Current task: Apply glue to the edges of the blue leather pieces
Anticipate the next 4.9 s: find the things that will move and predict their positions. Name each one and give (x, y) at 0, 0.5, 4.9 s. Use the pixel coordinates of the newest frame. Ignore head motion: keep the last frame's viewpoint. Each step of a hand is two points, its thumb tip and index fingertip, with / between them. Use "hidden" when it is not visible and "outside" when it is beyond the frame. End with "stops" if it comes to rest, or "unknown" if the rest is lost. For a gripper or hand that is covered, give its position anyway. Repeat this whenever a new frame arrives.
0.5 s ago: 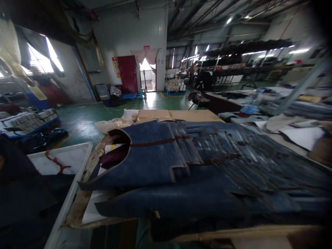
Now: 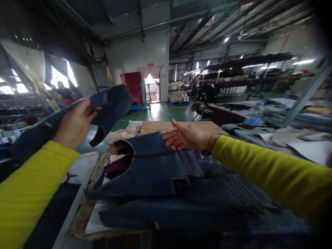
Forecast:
bunch of blue leather pieces: (86, 116) (129, 178) (143, 169)
left hand: (89, 102)/(94, 102) (151, 177)/(155, 186) (130, 193)/(134, 200)
right hand: (173, 122)/(163, 141) (165, 155)/(167, 159) (213, 163)/(222, 172)

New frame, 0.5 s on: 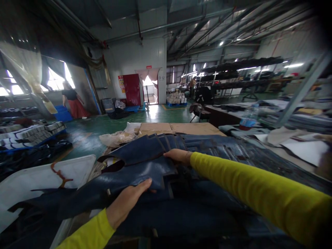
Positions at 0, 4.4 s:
bunch of blue leather pieces: (127, 181) (141, 172)
left hand: (150, 180)/(154, 190) (129, 198)/(132, 204)
right hand: (163, 157)/(166, 162) (212, 166)/(221, 175)

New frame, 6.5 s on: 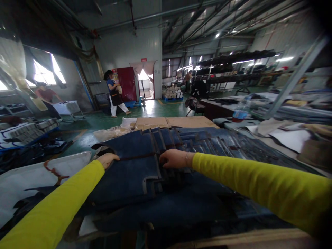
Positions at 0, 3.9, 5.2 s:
glue squeeze bottle with green nozzle: hidden (233, 116) (182, 116)
left hand: (121, 160)/(121, 159) (146, 174)/(147, 167) (146, 174)/(147, 167)
right hand: (166, 166)/(161, 164) (229, 111)/(222, 107) (178, 114)/(180, 109)

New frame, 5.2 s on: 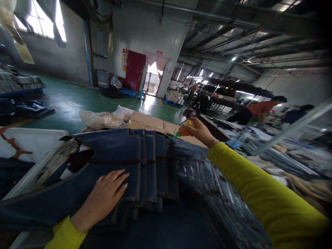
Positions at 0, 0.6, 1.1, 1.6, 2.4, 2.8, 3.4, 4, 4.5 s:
glue squeeze bottle with green nozzle: (186, 129) (185, 129) (188, 133) (191, 140) (195, 150) (196, 152) (197, 160) (201, 175) (203, 186)
right hand: (183, 125)/(186, 120) (183, 126)/(185, 121) (186, 129)/(187, 125) (192, 135)/(191, 130) (197, 148)/(195, 139) (198, 150)/(196, 140) (199, 159)/(196, 148) (205, 175)/(199, 160) (207, 190)/(202, 169)

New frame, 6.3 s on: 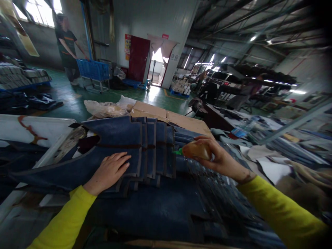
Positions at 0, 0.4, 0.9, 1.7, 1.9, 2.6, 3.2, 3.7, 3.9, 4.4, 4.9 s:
glue squeeze bottle with green nozzle: (196, 150) (196, 144) (192, 136) (187, 122) (186, 121) (188, 122) (181, 119) (183, 129) (183, 125) (184, 135) (185, 140)
right hand: (197, 159)/(195, 144) (196, 151)/(196, 136) (192, 141)/(193, 129) (185, 124)/(187, 115) (184, 122)/(186, 114) (189, 120)/(189, 112) (180, 117)/(182, 111) (185, 126)/(183, 120) (184, 124)/(184, 117) (187, 133)/(185, 125) (187, 140)/(185, 130)

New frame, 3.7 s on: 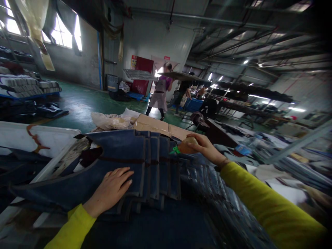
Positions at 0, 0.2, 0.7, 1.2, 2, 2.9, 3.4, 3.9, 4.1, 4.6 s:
glue squeeze bottle with green nozzle: (187, 146) (187, 142) (188, 152) (189, 158) (191, 171) (193, 181) (189, 174) (190, 172) (187, 162) (187, 155)
right hand: (189, 143)/(187, 136) (188, 141)/(188, 134) (191, 151)/(189, 142) (192, 158)/(189, 147) (195, 174)/(190, 160) (197, 185)/(192, 168) (192, 180)/(189, 165) (193, 180)/(188, 164) (190, 169)/(187, 155) (188, 160)/(187, 148)

